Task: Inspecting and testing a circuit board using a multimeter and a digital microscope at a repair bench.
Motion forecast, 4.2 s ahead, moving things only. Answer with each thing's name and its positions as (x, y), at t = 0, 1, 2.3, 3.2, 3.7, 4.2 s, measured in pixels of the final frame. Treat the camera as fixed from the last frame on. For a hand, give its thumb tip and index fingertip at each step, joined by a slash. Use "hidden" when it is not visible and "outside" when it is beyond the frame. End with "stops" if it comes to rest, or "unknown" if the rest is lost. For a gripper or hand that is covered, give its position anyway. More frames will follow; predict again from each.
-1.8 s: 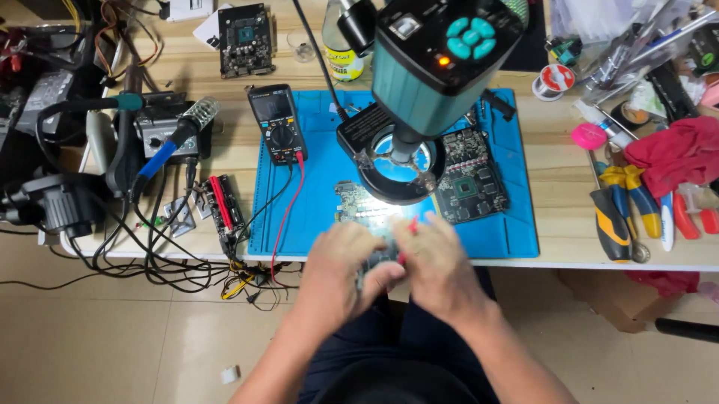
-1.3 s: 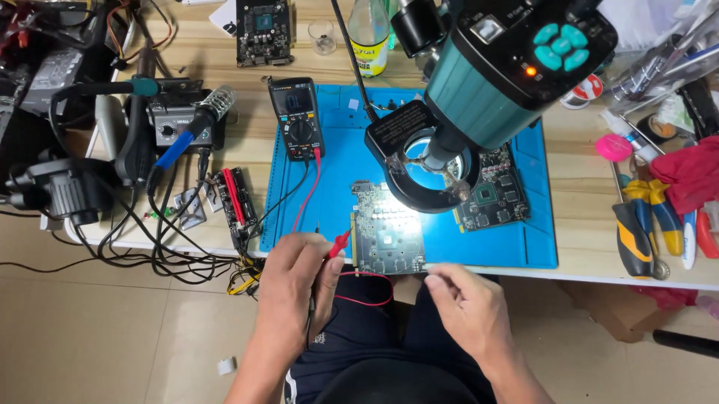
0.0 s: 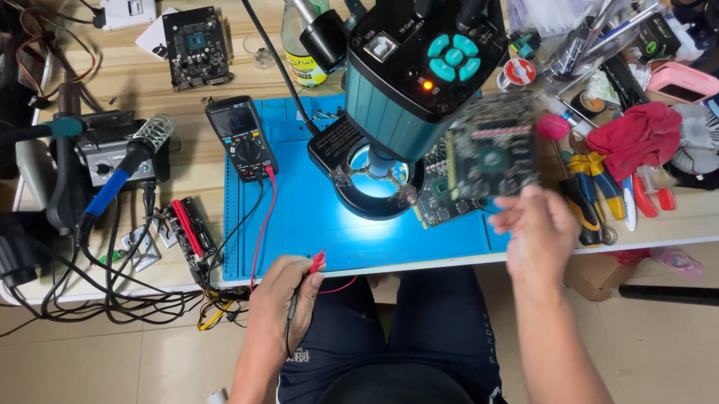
graphics card circuit board with metal bracket: (445, 185) (444, 181) (359, 257) (371, 270) (378, 257) (373, 241)
red multimeter probe: (316, 265) (322, 239) (307, 267) (302, 264) (316, 255) (341, 285)
black multimeter probe: (294, 301) (300, 280) (311, 301) (299, 300) (315, 291) (316, 332)
left hand: (318, 274)/(323, 267) (328, 255)/(329, 257) (338, 268)/(324, 287) (336, 272)/(324, 271) (350, 258)/(336, 262) (350, 300)/(332, 319)
right hand: (528, 189)/(516, 193) (469, 195)/(483, 185) (406, 275)/(410, 270) (415, 147)/(409, 148) (409, 229)/(409, 187) (398, 227)/(410, 218)

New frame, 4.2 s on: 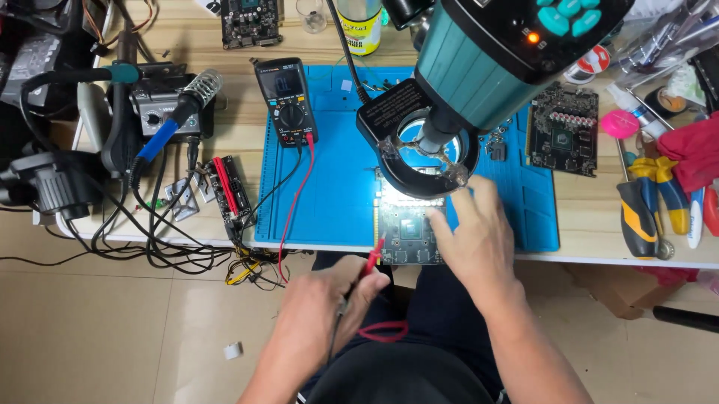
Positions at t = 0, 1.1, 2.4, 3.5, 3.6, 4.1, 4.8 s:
red multimeter probe: (372, 260) (443, 257) (451, 257) (445, 253) (442, 253) (438, 249) (448, 260)
black multimeter probe: (343, 303) (337, 268) (370, 204) (367, 209) stops
left hand: (380, 276)/(359, 293) (370, 263)/(363, 277) (393, 200)/(393, 187) (389, 206)/(390, 193) (388, 205)/(390, 193) (387, 204)/(390, 191) (392, 206)/(394, 196)
right hand: (435, 211)/(449, 203) (426, 267)/(440, 235) (434, 264)/(450, 237) (435, 252)/(447, 231) (434, 251)/(446, 228) (434, 246)/(445, 227) (433, 258)/(451, 241)

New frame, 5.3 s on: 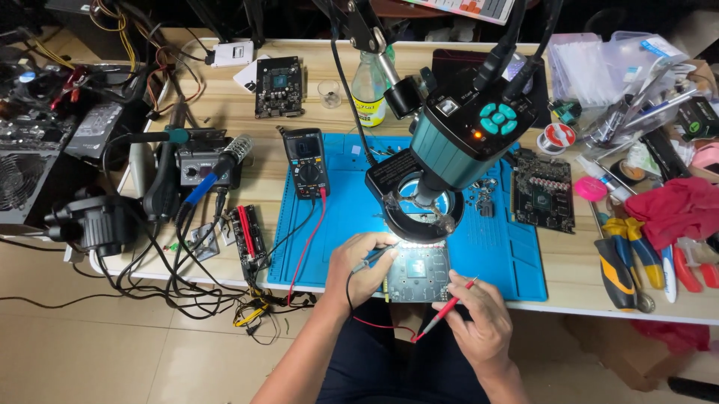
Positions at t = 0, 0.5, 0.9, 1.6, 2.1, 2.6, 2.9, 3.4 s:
red multimeter probe: (446, 307) (446, 314) (451, 313) (433, 300) (435, 305) (437, 309) stops
right hand: (432, 304)/(449, 288) (429, 312)/(447, 294) (433, 309)/(450, 293) (422, 295)/(435, 279) (423, 298)/(433, 284) (423, 302)/(436, 288) stops

